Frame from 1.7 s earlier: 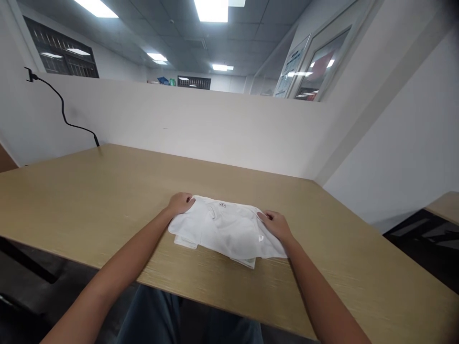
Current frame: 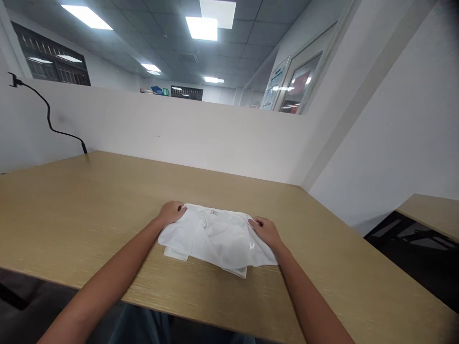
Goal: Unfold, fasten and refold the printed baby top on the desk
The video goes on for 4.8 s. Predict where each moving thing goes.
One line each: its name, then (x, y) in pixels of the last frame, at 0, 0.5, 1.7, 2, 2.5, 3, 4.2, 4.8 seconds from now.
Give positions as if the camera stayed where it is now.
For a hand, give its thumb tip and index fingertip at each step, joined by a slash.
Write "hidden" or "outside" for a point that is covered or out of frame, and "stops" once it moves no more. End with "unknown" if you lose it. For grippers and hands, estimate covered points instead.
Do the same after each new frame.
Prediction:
right hand: (250, 220)/(256, 229) (250, 220)/(256, 229) (250, 219)/(257, 228) (250, 220)/(257, 228) (250, 220)/(256, 228) (250, 220)/(256, 228) (258, 211)/(266, 223) (256, 208)/(255, 212)

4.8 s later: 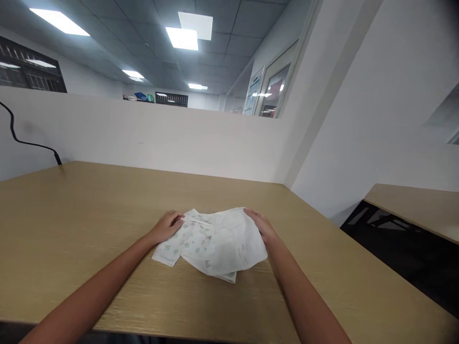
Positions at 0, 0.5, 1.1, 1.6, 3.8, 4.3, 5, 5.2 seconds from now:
white printed baby top: (212, 243) (207, 245) (208, 241) (212, 233) stops
left hand: (183, 220)/(185, 218) (181, 223)/(181, 219) (178, 221)/(175, 221) (168, 219)/(166, 215) (173, 217)/(171, 211) (177, 220)/(173, 212) (180, 223)/(179, 214) (180, 221)/(181, 215)
right hand: (243, 210)/(242, 213) (242, 213)/(237, 219) (235, 238)/(235, 238) (246, 223)/(243, 216) unknown

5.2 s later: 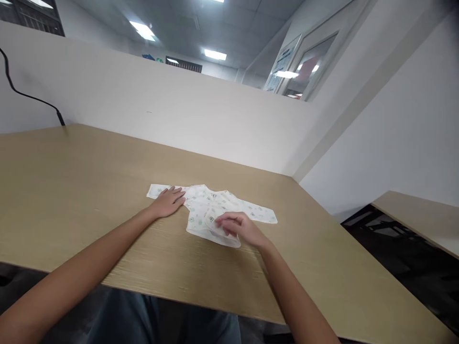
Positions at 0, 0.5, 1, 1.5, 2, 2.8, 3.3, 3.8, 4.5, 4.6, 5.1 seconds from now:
left hand: (184, 198)/(184, 193) (182, 193)/(185, 193) (180, 196)/(181, 190) (180, 196)/(181, 190) (180, 196)/(181, 190) (177, 198)/(178, 189) (198, 213)/(193, 213) (194, 227)/(191, 232) (191, 225)/(190, 231) (189, 224)/(190, 230) (191, 212)/(192, 216)
right hand: (227, 215)/(220, 218) (200, 248)/(191, 240) (201, 237)/(198, 232) (193, 233)/(190, 234) (192, 231)/(188, 223) (244, 212)/(246, 205) (223, 217)/(223, 219) (217, 222)/(214, 209) stops

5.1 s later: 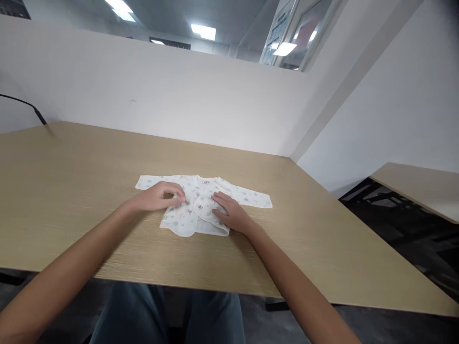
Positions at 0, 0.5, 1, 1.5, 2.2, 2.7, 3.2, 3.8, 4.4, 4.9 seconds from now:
left hand: (184, 201)/(186, 205) (173, 187)/(175, 182) (173, 187)/(176, 182) (174, 189)/(175, 181) (178, 188)/(180, 182) (180, 190)/(182, 183) (179, 189)/(181, 184) (172, 183)/(172, 176) (201, 206)/(197, 190) (200, 208)/(202, 193)
right hand: (213, 210)/(210, 198) (208, 220)/(208, 221) (215, 218)/(214, 222) unknown

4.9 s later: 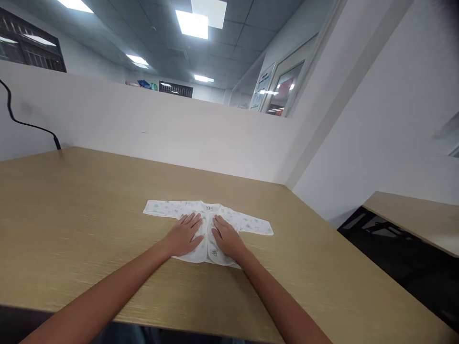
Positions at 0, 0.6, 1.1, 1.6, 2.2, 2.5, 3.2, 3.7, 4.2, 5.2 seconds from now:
left hand: (202, 236)/(203, 220) (168, 208)/(164, 200) (174, 213)/(173, 205) (176, 213)/(172, 205) (178, 214)/(175, 206) (174, 212)/(170, 204) stops
right hand: (213, 229)/(212, 218) (248, 220)/(252, 215) (240, 223)/(245, 215) (237, 224)/(241, 215) (231, 223)/(233, 215) (232, 223)/(232, 216) unknown

